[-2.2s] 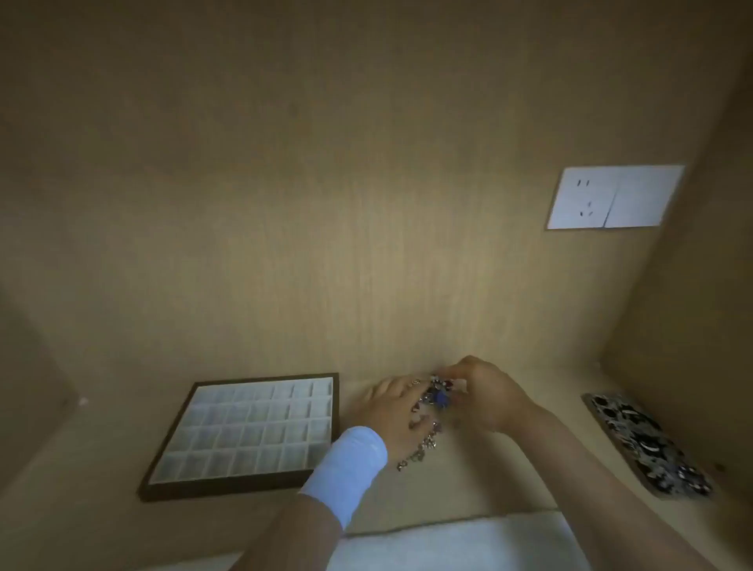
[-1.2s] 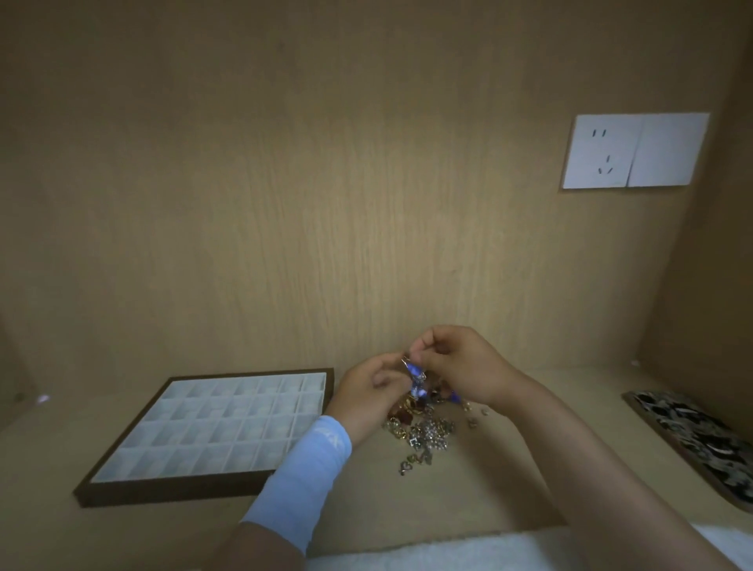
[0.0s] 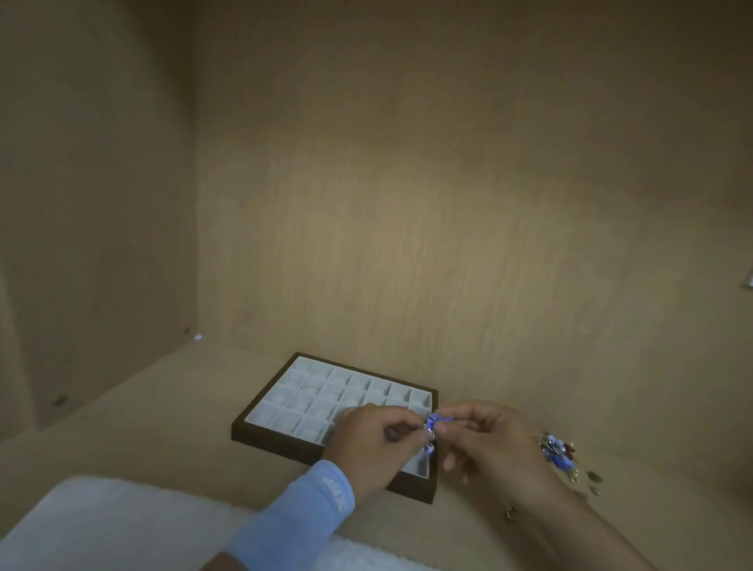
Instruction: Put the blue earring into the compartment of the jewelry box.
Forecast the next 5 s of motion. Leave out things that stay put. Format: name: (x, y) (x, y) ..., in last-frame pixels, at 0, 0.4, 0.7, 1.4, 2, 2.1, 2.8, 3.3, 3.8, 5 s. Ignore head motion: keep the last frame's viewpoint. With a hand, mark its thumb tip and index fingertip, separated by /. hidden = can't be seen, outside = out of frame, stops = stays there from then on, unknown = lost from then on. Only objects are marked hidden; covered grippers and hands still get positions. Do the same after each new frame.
blue flower earring: (431, 430) (407, 412) (420, 435) (412, 458) (420, 468) (420, 468) (413, 464) (420, 464) (440, 471) (462, 513)
blue flower earring: (559, 454) (559, 454) (559, 454) (559, 454) (559, 454) (559, 454) (559, 454) (559, 454) hidden (549, 443)
left hand: (431, 435)/(434, 433) (402, 411)/(411, 413) (413, 426)/(421, 433) (404, 441)/(412, 437) (413, 461)/(419, 460) (413, 462)/(419, 461) (406, 457)/(410, 454) (415, 471)/(417, 459) (442, 504)/(442, 449) (488, 439)/(474, 404)
right hand: (434, 427)/(434, 421) (414, 405)/(409, 409) (423, 433)/(418, 430) (414, 449)/(411, 455) (421, 452)/(418, 460) (421, 455)/(414, 464) (407, 448)/(428, 453) (427, 447)/(426, 458) (439, 471)/(450, 479) (561, 452)/(557, 449)

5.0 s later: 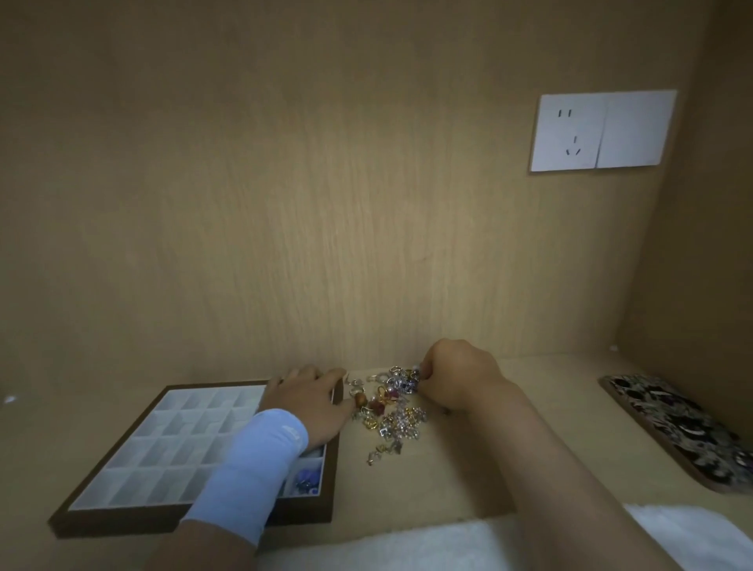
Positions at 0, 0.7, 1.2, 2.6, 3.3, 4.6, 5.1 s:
blue flower earring: (416, 376) (408, 367) (375, 362) (269, 413) (272, 472) (272, 489) (277, 492)
left hand: (355, 394)/(345, 363) (387, 372)/(395, 345) (375, 365)/(376, 365) (271, 417)/(269, 416) (272, 460)/(275, 460) (261, 469)/(278, 470) (266, 484)/(278, 485)
right hand: (427, 380)/(426, 378) (413, 355)/(415, 366) (379, 353)/(373, 345) (271, 408)/(272, 401) (279, 471)/(271, 466) (276, 473)/(276, 492) (286, 472)/(277, 488)

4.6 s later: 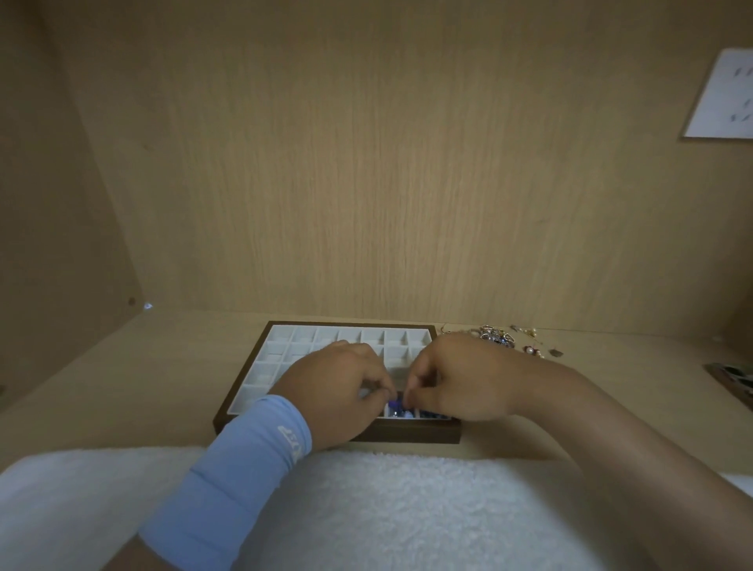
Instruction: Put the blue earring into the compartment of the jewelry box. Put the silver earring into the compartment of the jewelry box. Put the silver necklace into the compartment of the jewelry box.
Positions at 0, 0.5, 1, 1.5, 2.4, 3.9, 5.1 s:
small silver earring: hidden hidden hidden (460, 331) (409, 336) (374, 408) hidden
left hand: (390, 388)/(401, 392) (394, 401)/(402, 404) (447, 318)/(453, 310) (447, 324)/(457, 331) (402, 341)/(403, 340) (368, 405)/(378, 411) (492, 334)/(496, 329)
right hand: (404, 392)/(403, 408) (412, 394)/(403, 406) (484, 336)/(462, 336) (483, 331)/(468, 329) (417, 336)/(408, 328) (380, 394)/(364, 402) (516, 344)/(504, 337)

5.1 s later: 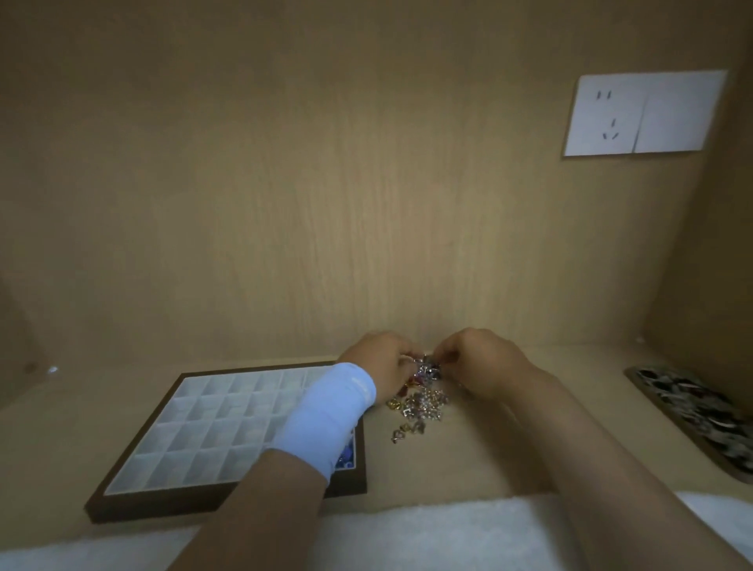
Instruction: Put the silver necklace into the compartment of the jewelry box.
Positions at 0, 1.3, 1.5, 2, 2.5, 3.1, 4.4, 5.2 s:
silver pendant necklace: (426, 367) (423, 341) (421, 343) (425, 313) (408, 337) (416, 308) (359, 310) (351, 290)
left hand: (414, 363)/(421, 356) (424, 340)/(426, 327) (413, 336)/(417, 340) (418, 311)/(421, 327) (412, 316)/(412, 332) (421, 325)/(416, 326) (343, 307)/(347, 325) (339, 279)/(350, 293)
right hand: (442, 369)/(431, 363) (429, 326)/(422, 315) (435, 331)/(422, 326) (430, 307)/(413, 307) (414, 325)/(415, 338) (418, 296)/(413, 307) (454, 272)/(445, 295) (366, 335)/(373, 311)

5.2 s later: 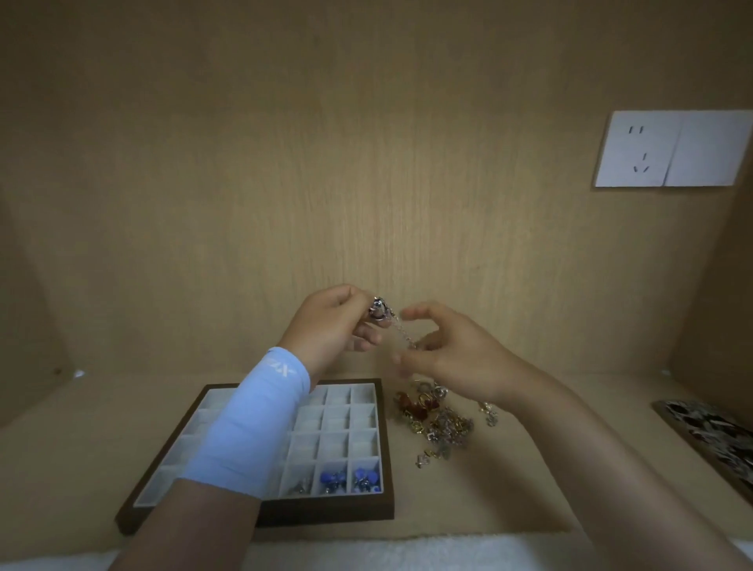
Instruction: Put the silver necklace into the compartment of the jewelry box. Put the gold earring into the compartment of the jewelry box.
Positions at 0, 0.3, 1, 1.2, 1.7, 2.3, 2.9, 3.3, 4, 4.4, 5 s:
silver pendant necklace: (381, 311) (310, 373) (259, 464) (266, 481) (262, 478) (265, 480) (265, 483) (269, 480) hidden hidden hidden
gold earring: (402, 401) (402, 401) (402, 401) (402, 401) (402, 401) (402, 401) (402, 401) (402, 401) (402, 401) (412, 398) (427, 387)
left hand: (367, 298)/(378, 313) (298, 364)/(287, 380) (260, 457)/(263, 457) (265, 472)/(269, 468) (254, 426)/(259, 424) (262, 467)/(273, 435) (236, 471)/(244, 448) (252, 478)/(255, 465) (363, 404)/(371, 394) (402, 392)/(411, 383) (416, 383)/(422, 366)
right hand: (392, 356)/(399, 332) (355, 378)/(373, 394) (330, 362)/(323, 383) (288, 375)/(285, 391) (279, 421)/(285, 417) (251, 448)/(250, 453) (260, 462)/(249, 466) (272, 460)/(254, 473) (433, 377)/(418, 375) (420, 394)/(415, 392) (432, 369)/(430, 382)

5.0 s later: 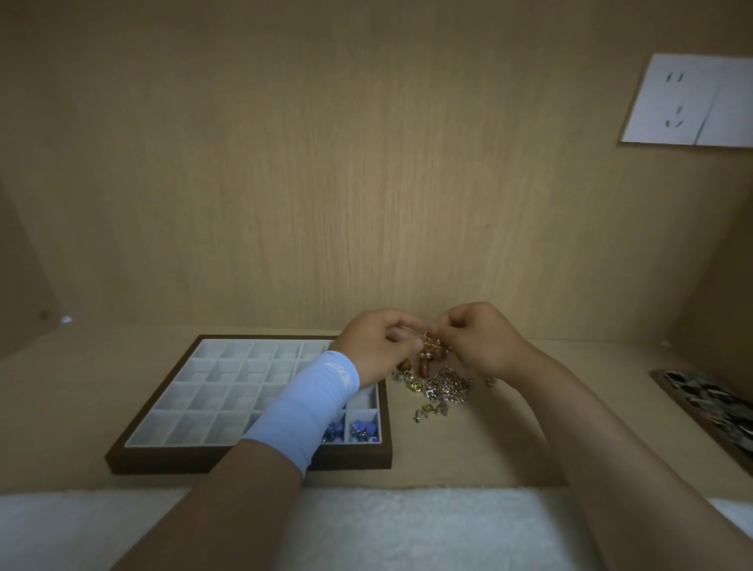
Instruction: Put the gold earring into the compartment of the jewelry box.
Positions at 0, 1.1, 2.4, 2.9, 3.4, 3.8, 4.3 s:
gold earring: (429, 346) (406, 317) (363, 399) (364, 395) (359, 391) (367, 400) (366, 397)
left hand: (419, 341)/(426, 324) (408, 309)/(410, 301) (375, 370)/(378, 368) (360, 397)/(360, 392) (364, 380)/(365, 381) (368, 393)/(360, 378) (364, 398)/(363, 384)
right hand: (436, 328)/(433, 341) (414, 320)/(416, 315) (412, 380)/(415, 379) (363, 396)/(363, 393) (364, 386)/(366, 386) (365, 389)/(364, 389) (365, 392)/(369, 386)

